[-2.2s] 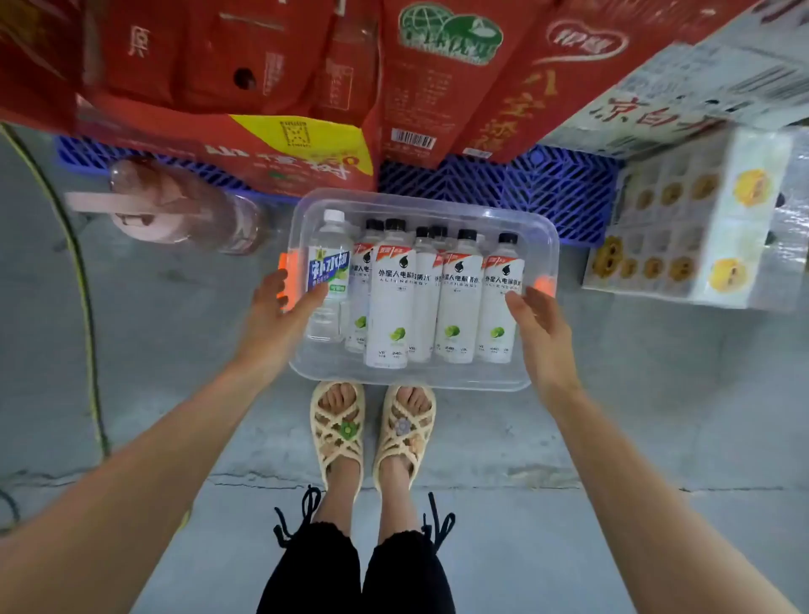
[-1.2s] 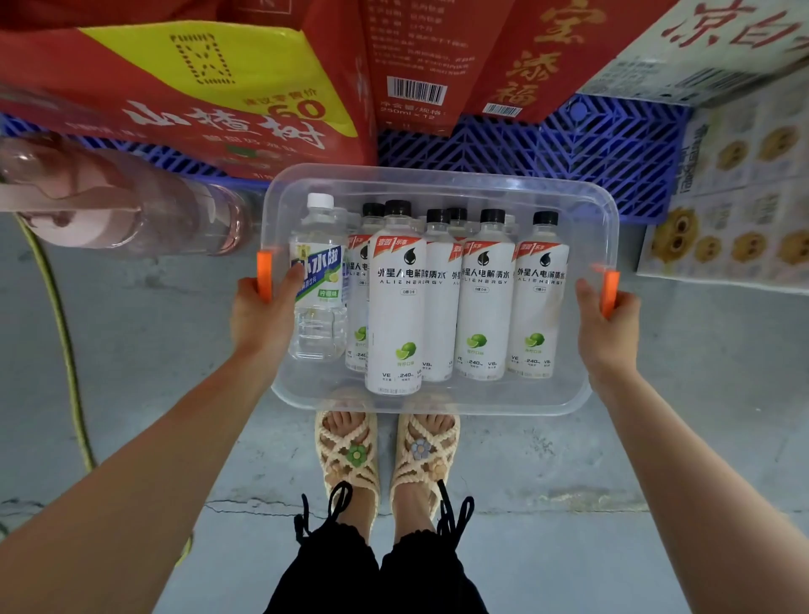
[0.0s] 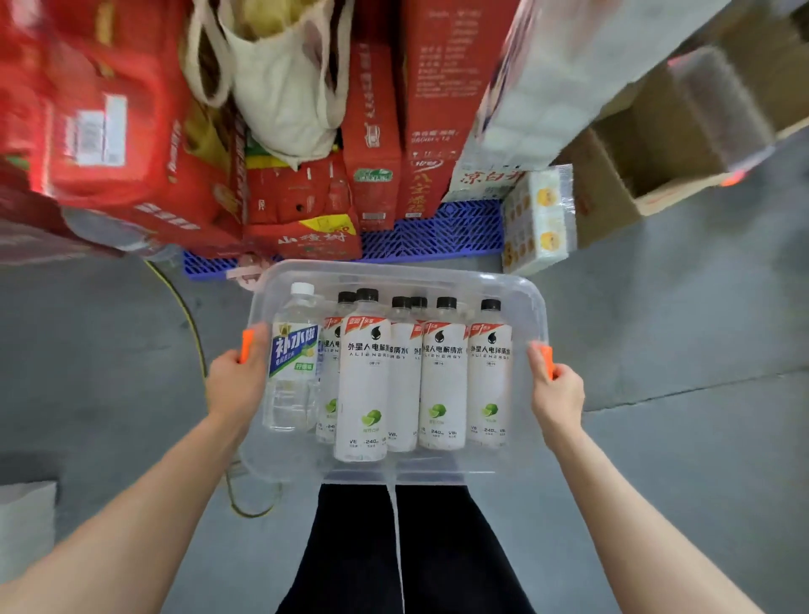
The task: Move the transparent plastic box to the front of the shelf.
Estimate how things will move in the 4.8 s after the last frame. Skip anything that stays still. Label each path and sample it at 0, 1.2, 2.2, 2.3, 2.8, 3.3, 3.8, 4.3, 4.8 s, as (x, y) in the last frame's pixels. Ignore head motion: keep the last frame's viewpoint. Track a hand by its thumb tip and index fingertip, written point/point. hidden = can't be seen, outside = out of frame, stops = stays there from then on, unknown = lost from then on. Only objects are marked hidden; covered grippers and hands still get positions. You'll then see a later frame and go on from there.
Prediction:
transparent plastic box with orange handles: (396, 371) outside outside outside outside outside outside outside outside
left hand: (263, 321)/(262, 369) outside outside outside outside outside outside outside outside
right hand: (534, 343)/(545, 384) outside outside outside outside outside outside outside outside

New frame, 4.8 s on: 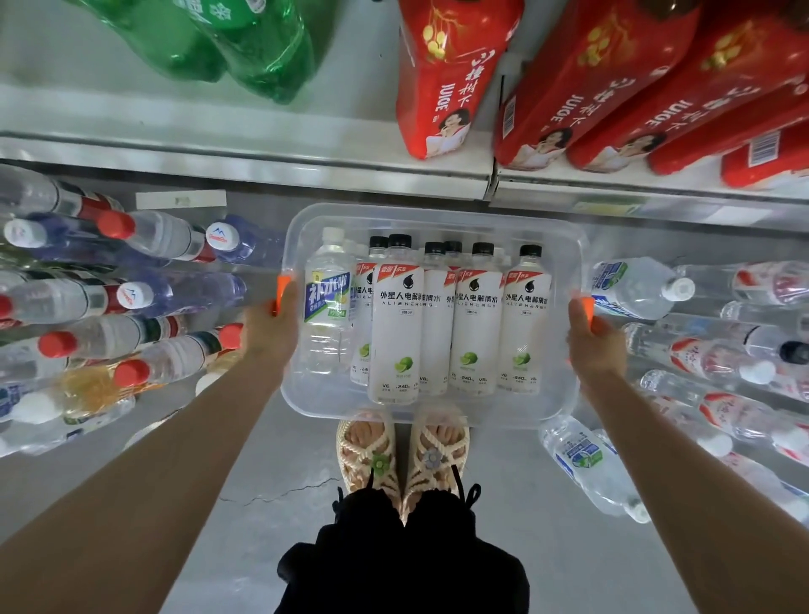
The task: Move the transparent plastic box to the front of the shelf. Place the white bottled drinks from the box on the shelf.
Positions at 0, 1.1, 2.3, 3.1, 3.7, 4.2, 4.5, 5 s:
left hand: (296, 271)/(303, 307) (423, 345)/(390, 337) unknown
right hand: (577, 294)/(562, 332) (432, 301)/(441, 296) unknown

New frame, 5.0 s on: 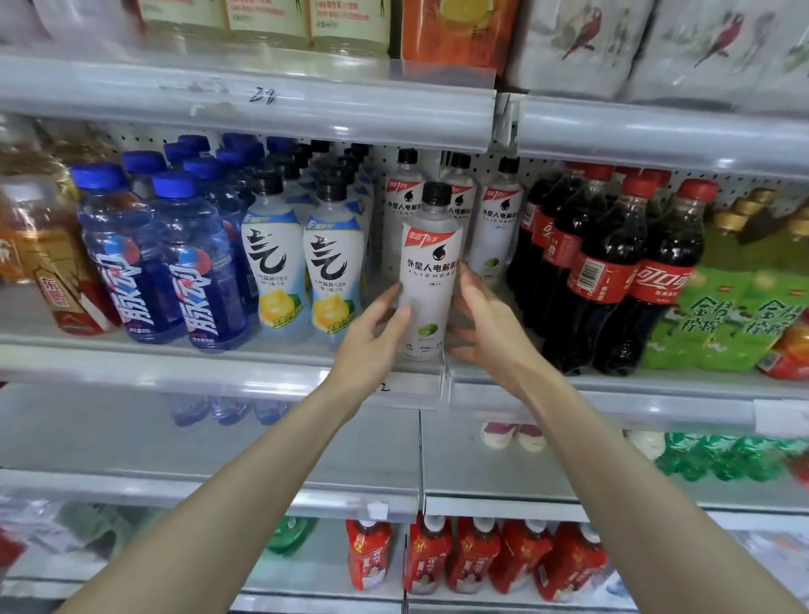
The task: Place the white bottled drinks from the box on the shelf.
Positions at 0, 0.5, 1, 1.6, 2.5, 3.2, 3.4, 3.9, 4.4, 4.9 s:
white drink bottle with black cap: (429, 275) (413, 249) (404, 232) (403, 226) stops
left hand: (409, 302)/(401, 278) (384, 268)/(400, 265) (383, 245)/(393, 249) (381, 247)/(391, 249) (406, 394)/(409, 389) outside outside outside outside outside
right hand: (458, 270)/(450, 255) (455, 250)/(429, 246) (446, 233)/(421, 232) (439, 232)/(418, 229) (459, 365)/(454, 364) outside outside outside outside outside

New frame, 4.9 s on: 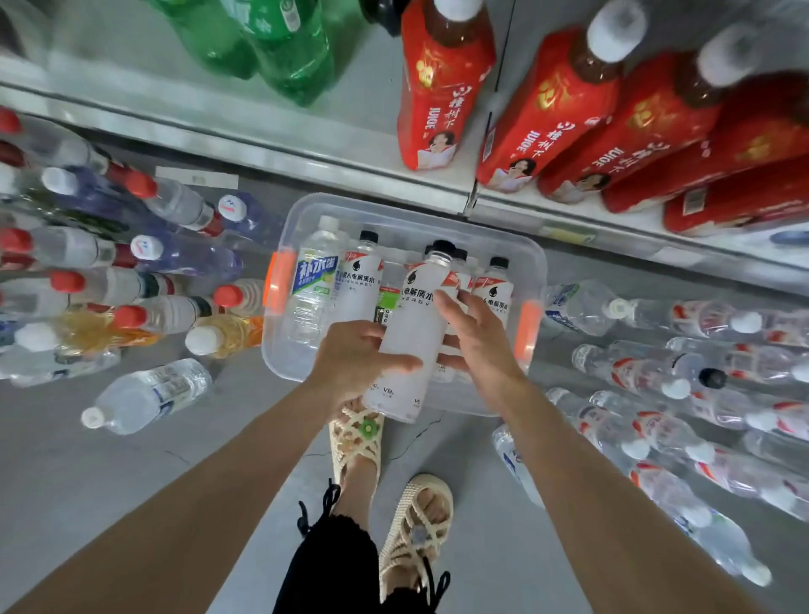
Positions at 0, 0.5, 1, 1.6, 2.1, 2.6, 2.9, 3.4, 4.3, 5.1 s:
white drink bottle with black cap: (412, 334) (521, 237) hidden hidden hidden hidden hidden hidden hidden hidden
left hand: (421, 367)/(399, 342) (653, 429)/(537, 235) unknown
right hand: (432, 289)/(449, 288) outside unknown

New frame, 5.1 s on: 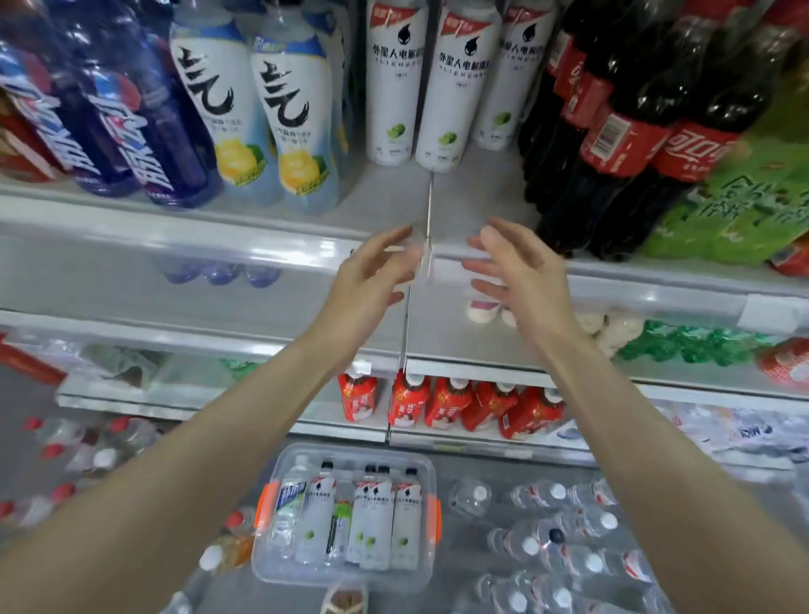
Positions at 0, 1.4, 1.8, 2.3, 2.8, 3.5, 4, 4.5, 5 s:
white drink bottle with black cap: (377, 520) (377, 520) (378, 511) (382, 495) (410, 400) (505, 129) (514, 112) (511, 114) (516, 103)
left hand: (419, 241)/(418, 221) (385, 530)/(368, 522) (386, 531)/(374, 534) (390, 525)/(371, 509) (409, 457)/(400, 420) (492, 221)/(467, 172) (496, 179)/(477, 138) (493, 182)/(475, 147) (471, 135)/(476, 131)
right hand: (480, 229)/(482, 217) (402, 503)/(401, 501) (401, 500)/(403, 498) (382, 472)/(389, 467) (404, 378)/(419, 352) (504, 115)/(519, 83) (508, 106)/(533, 66) (500, 117)/(522, 84) (544, 123)/(519, 117)

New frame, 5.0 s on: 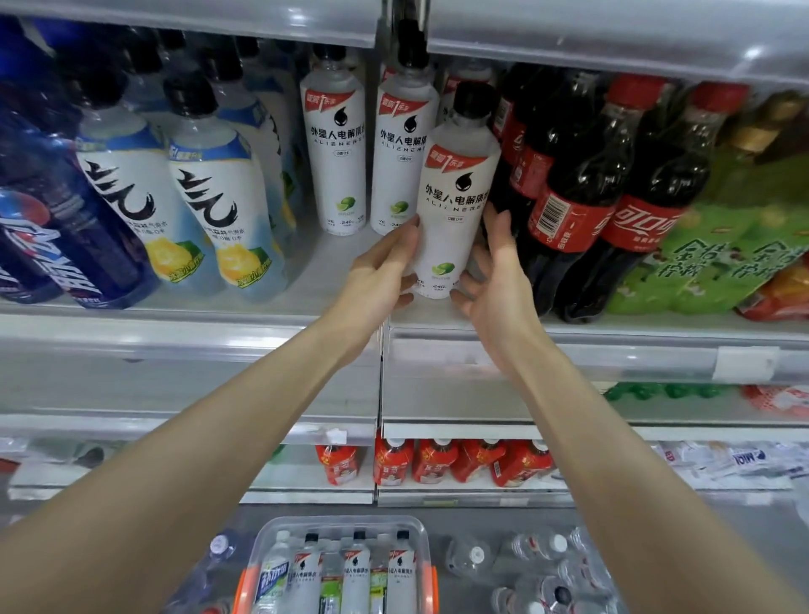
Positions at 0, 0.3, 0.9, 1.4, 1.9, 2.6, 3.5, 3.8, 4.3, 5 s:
white drink bottle with black cap: (454, 194) (456, 170) (461, 150) (463, 148) (461, 149) (456, 238) hidden hidden hidden hidden
white drink bottle with black cap: (401, 577) (401, 577) (401, 577) (401, 577) (401, 577) (401, 577) (401, 577) (401, 577) (384, 581) (380, 591)
left hand: (413, 223)/(420, 213) (423, 189)/(431, 191) (430, 169)/(436, 172) (429, 167)/(436, 168) (418, 196)/(424, 198) (378, 424)/(369, 389) (356, 604)/(350, 598) (377, 612)/(369, 605) (396, 598)/(397, 604) (392, 605)/(377, 605)
right hand: (486, 209)/(458, 208) (491, 180)/(462, 183) (488, 155)/(474, 157) (487, 153)/(478, 153) (482, 181)/(472, 184) (440, 409)/(432, 395) (387, 584)/(390, 582) (404, 592)/(402, 586) (407, 576)/(399, 579) (415, 585)/(405, 587)

